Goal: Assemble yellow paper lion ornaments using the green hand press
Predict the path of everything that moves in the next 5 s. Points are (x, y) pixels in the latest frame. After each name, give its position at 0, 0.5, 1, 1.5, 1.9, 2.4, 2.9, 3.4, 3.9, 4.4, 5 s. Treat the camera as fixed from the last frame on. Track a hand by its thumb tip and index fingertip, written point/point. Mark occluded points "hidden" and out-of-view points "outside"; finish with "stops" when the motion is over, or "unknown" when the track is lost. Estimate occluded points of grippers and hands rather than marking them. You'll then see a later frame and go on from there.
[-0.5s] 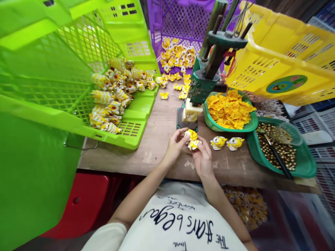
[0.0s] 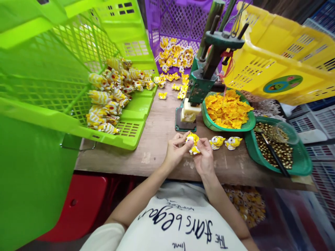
yellow and white lion ornament: (193, 143) (194, 140) (191, 139) (192, 139) (194, 139) (193, 135) (189, 120) stops
hand press lever: hidden hidden hidden hidden hidden hidden hidden hidden hidden (226, 99) (216, 110)
left hand: (194, 142)/(193, 134) (196, 140)/(194, 131) (194, 142)/(188, 126) (199, 148)/(192, 131) (194, 137)/(193, 131) (189, 128)/(191, 126) (185, 120)/(188, 120) (182, 122)/(182, 118) (179, 118)/(178, 110) stops
right hand: (197, 141)/(198, 143) (200, 136)/(199, 140) (199, 135)/(194, 132) (199, 137)/(196, 142) (203, 136)/(200, 139) (195, 140)/(197, 128) (186, 123)/(189, 115) (198, 122)/(194, 121) unknown

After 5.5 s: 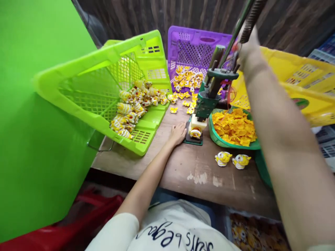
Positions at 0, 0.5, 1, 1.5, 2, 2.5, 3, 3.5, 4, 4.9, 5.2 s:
yellow and white lion ornament: (195, 133) (195, 133) (196, 134) (247, 178) (240, 174) (235, 168) stops
hand press lever: (223, 108) (224, 90) stops
yellow and white lion body: hidden hidden hidden hidden hidden hidden hidden hidden hidden (167, 127) (196, 147)
yellow and white lion head piece: (174, 109) (174, 109) (174, 109) (174, 109) (174, 109) (174, 109) (177, 126) (181, 146) (181, 154) (187, 154) (188, 154)
left hand: (186, 130)/(187, 123) (186, 129)/(187, 122) (176, 136)/(179, 131) (179, 152)/(182, 147) (180, 152)/(180, 145) (186, 140)/(187, 134) (180, 110)/(179, 109) (180, 137)/(180, 138) unknown

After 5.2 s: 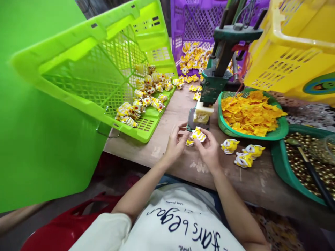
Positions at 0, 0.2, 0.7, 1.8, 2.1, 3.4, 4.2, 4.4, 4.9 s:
yellow and white lion body: (198, 135) (206, 139) (200, 150) (198, 153) (195, 150) (199, 152) (190, 150) (194, 155) (198, 158)
yellow and white lion head piece: (189, 142) (190, 142) (190, 141) (197, 144) (196, 141) (202, 145) (190, 142) (195, 148) (200, 150)
left hand: (192, 136)/(188, 127) (196, 146)/(190, 134) (187, 140)/(197, 133) (199, 139)/(203, 139) (196, 134)/(201, 134) (199, 138)/(204, 137) (187, 135)/(196, 138) (194, 138)/(200, 143) (200, 140)/(206, 141)
right hand: (197, 138)/(199, 130) (211, 140)/(207, 138) (196, 153)/(199, 140) (195, 157)/(194, 147) (192, 155)/(195, 141) (200, 146)/(202, 140) (209, 150)/(210, 146) (210, 148)/(208, 146) (205, 153)/(205, 144)

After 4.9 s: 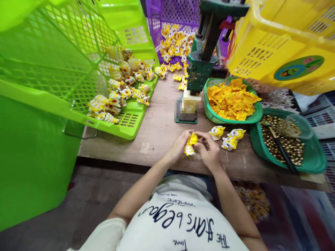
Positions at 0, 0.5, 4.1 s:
yellow and white lion body: (190, 148) (190, 149) (200, 140)
yellow and white lion head piece: (191, 140) (191, 141) (201, 133)
small yellow ornament piece: (194, 138) (193, 140) (205, 134)
left hand: (190, 130)/(195, 131) (189, 129)/(194, 129) (207, 134)/(201, 134)
right hand: (196, 142)/(195, 133) (195, 143)/(191, 137) outside

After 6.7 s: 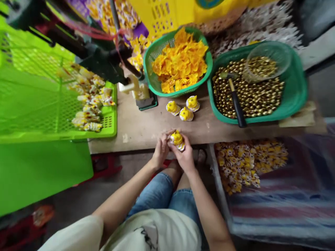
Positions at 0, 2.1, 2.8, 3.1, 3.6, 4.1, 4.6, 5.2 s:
yellow and white lion body: (178, 142) (188, 139) (199, 137) (202, 130) (160, 136) (155, 133) (157, 128) (143, 133)
yellow and white lion head piece: (175, 137) (185, 134) (195, 132) (196, 127) (150, 135) (147, 132) (150, 129) (131, 133)
small yellow ornament piece: (177, 135) (187, 133) (199, 132) (199, 126) (152, 133) (148, 130) (151, 127) (132, 131)
right hand: (173, 144)/(180, 132) (186, 140)/(193, 127) (191, 135)/(203, 131) (190, 130)/(203, 125) (150, 141)/(154, 132) (145, 136)/(150, 127) (146, 136)/(153, 125) (133, 146)/(138, 130)

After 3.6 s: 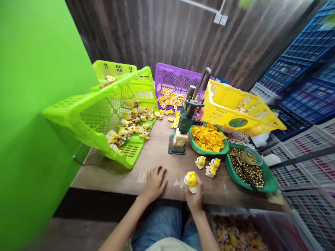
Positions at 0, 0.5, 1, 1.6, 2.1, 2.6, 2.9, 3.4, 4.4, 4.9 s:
hand press lever: (197, 109) (197, 109) (197, 109) (197, 109) hidden hidden hidden hidden (201, 112) (206, 127)
yellow and white lion body: (192, 183) (179, 179) (186, 174) (182, 174) (182, 160) (186, 156) (182, 147) (181, 145) stops
yellow and white lion head piece: (189, 178) (177, 175) (185, 172) (181, 170) (180, 155) (185, 150) hidden hidden hidden hidden
small yellow ornament piece: (192, 177) (179, 173) (188, 170) (183, 168) (183, 154) (187, 148) hidden hidden hidden hidden
left hand: (167, 180)/(168, 172) (169, 180)/(169, 169) (170, 179)/(170, 170) (179, 168)/(185, 166) (176, 154)/(181, 157) (174, 151)/(175, 149) (172, 139)/(174, 135) (173, 142)/(176, 137) stops
right hand: (187, 184)/(194, 176) (175, 179)/(180, 171) (182, 178)/(186, 169) (179, 184)/(188, 169) (182, 165)/(185, 156) (192, 156)/(188, 151) (180, 150)/(182, 142) (179, 145)/(181, 144) (202, 86)/(199, 89) (205, 127)/(212, 138)

